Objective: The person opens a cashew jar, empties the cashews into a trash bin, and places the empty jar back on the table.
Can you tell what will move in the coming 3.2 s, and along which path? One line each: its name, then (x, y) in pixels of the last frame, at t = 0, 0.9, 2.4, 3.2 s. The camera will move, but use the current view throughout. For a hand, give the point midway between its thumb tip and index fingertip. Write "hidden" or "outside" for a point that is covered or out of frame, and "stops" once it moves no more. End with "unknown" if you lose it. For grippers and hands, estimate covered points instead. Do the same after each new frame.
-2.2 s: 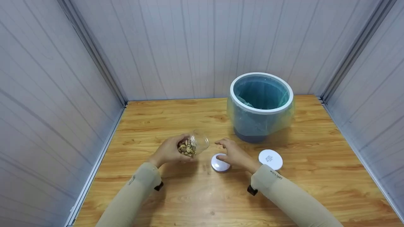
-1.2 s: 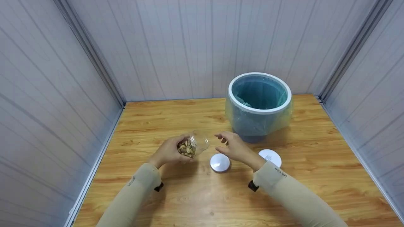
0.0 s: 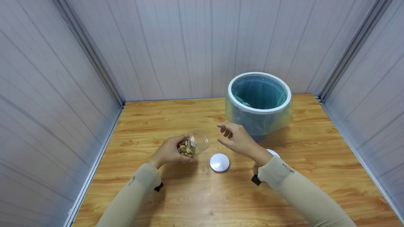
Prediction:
right hand: (215, 132) (222, 123) (244, 106) (261, 95)

